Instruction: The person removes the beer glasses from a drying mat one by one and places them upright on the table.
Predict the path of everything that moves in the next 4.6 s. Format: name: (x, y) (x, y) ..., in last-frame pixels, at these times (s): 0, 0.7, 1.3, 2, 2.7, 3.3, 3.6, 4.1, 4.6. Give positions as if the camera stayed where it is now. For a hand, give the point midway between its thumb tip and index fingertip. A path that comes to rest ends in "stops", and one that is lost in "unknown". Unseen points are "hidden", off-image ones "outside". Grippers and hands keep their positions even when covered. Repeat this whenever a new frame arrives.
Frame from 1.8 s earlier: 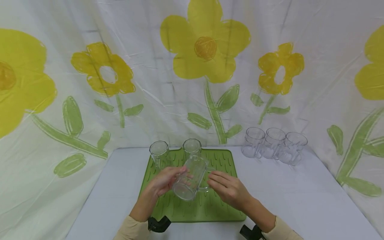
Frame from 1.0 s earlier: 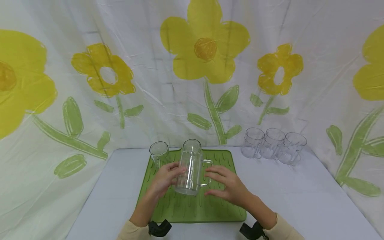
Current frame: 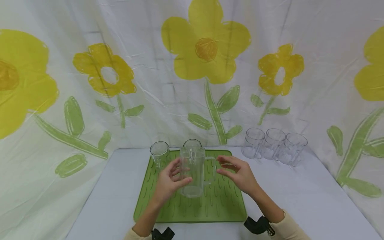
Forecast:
clear glass beer mug: (193, 173) (197, 177) (197, 177) (198, 177) (198, 177) (199, 174) (200, 173) (203, 169) (207, 163)
left hand: (184, 168) (188, 174) stops
right hand: (215, 165) (216, 167) (214, 170) (215, 170) (215, 169) (216, 168) (218, 167) (221, 165) (226, 163)

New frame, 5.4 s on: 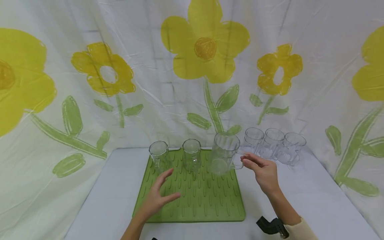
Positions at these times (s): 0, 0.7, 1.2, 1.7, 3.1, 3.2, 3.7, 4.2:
clear glass beer mug: (223, 154) (237, 151) (245, 151) (253, 155) (260, 161) stops
left hand: (175, 181) (161, 189) (152, 192) (142, 199) (141, 208) stops
right hand: (242, 158) (254, 158) (261, 160) (266, 163) (273, 170) stops

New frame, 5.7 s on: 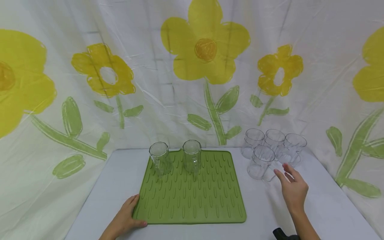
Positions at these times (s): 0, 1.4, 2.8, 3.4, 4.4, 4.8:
right hand: (278, 167) (213, 163) (192, 167) (201, 163) (205, 162) (205, 160)

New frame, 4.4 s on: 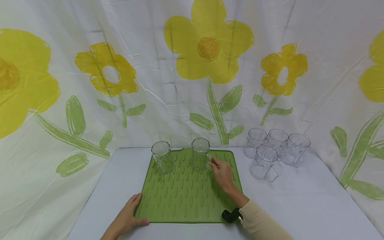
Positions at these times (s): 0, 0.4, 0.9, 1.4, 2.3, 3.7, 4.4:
right hand: (207, 161) (207, 160) (209, 160) (211, 160) (214, 160) stops

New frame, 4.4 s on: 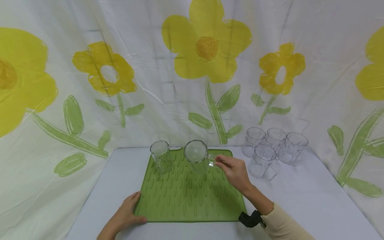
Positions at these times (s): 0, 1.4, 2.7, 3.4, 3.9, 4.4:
clear glass beer mug: (197, 157) (197, 153) (196, 160) (194, 162) (193, 165) (194, 167)
left hand: (141, 205) (165, 176) (175, 163) (178, 159) (183, 159) (186, 159)
right hand: (213, 161) (215, 160) (215, 165) (212, 169) (210, 171) (210, 173)

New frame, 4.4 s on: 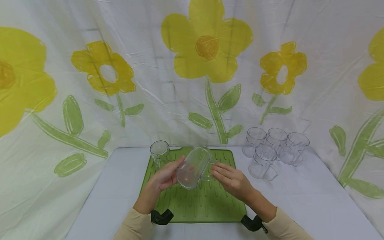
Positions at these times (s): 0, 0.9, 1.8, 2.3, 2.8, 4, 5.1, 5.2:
left hand: (186, 160) (186, 161) (186, 162) (185, 163) (184, 162) (184, 166) (187, 169) (187, 170)
right hand: (210, 174) (208, 175) (206, 177) (205, 177) (207, 171) (215, 162) (213, 165) (213, 166)

